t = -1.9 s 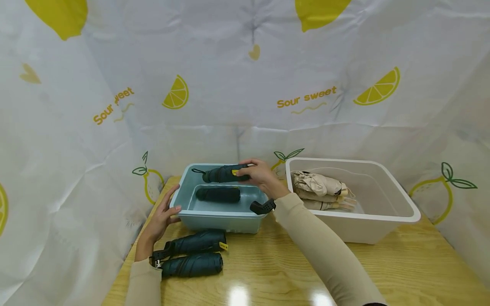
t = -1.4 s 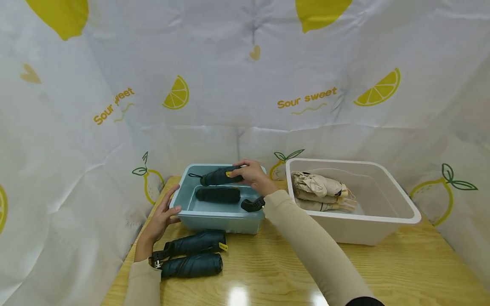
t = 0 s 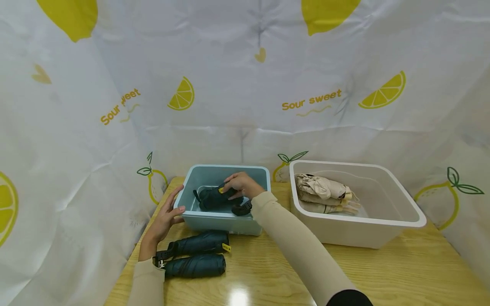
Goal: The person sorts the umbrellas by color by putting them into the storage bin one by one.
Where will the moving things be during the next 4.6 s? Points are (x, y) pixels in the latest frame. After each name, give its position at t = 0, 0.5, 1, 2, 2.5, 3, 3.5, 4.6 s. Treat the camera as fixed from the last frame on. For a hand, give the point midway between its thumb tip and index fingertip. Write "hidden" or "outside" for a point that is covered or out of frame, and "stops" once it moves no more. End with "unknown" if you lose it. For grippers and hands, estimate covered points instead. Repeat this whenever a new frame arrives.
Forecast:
dark teal folded umbrella: (217, 196) (219, 201) (218, 203) (219, 208) stops
right hand: (228, 187) (232, 193) (236, 195) (239, 193) (240, 183) (236, 232) (225, 261) (217, 267)

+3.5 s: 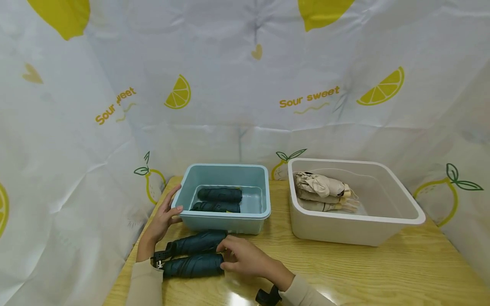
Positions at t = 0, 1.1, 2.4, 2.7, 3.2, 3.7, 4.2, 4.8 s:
dark teal folded umbrella: (194, 265) (195, 266) (205, 262) (208, 261) (213, 259) (217, 255) (220, 248) (226, 239)
right hand: (224, 261) (216, 267) (224, 257) (226, 256) (231, 253) (234, 250) (238, 245) (246, 234)

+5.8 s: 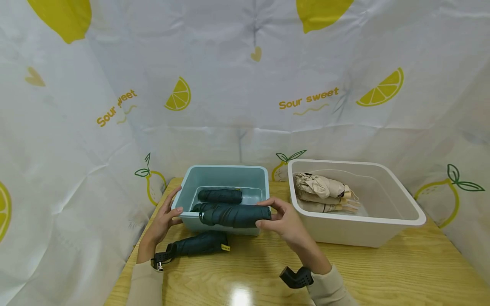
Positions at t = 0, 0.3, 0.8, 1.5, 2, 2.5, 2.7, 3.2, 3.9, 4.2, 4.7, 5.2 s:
dark teal folded umbrella: (235, 216) (238, 212) (240, 203) (231, 191) (228, 180) (223, 179) (223, 179) (224, 180) (224, 182) stops
right hand: (262, 217) (265, 213) (266, 206) (255, 188) (247, 178) (241, 176) (239, 176) (239, 177) (240, 177) (242, 179) (244, 178) (236, 179)

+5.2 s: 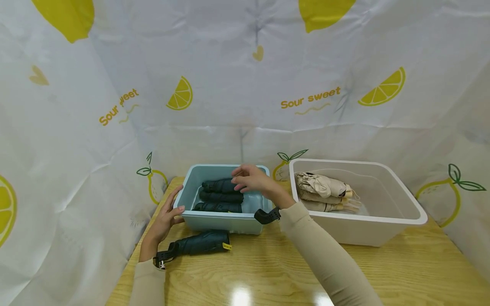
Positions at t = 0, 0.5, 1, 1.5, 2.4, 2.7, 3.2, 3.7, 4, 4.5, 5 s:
dark teal folded umbrella: (201, 243) (201, 243) (201, 243) (201, 246) (203, 249) (206, 249) (209, 248) (212, 246) (213, 246) (216, 245) (219, 242)
right hand: (237, 179) (223, 223) (223, 247) (222, 248) (218, 249) (219, 249) (224, 247) (227, 244) (227, 245) (229, 244) (232, 241)

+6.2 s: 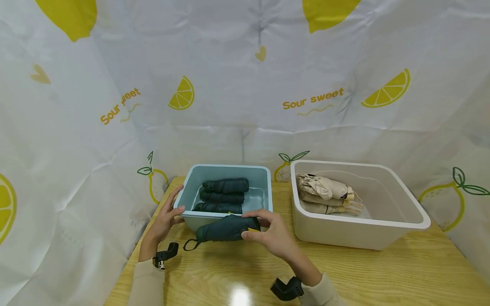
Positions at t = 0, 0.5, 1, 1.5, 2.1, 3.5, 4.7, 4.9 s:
dark teal folded umbrella: (228, 229) (231, 222) (237, 213) (240, 205) (233, 191) (221, 185) (221, 191) (221, 192)
right hand: (246, 227) (254, 219) (263, 211) (267, 205) (257, 188) (237, 177) (230, 186) (230, 188)

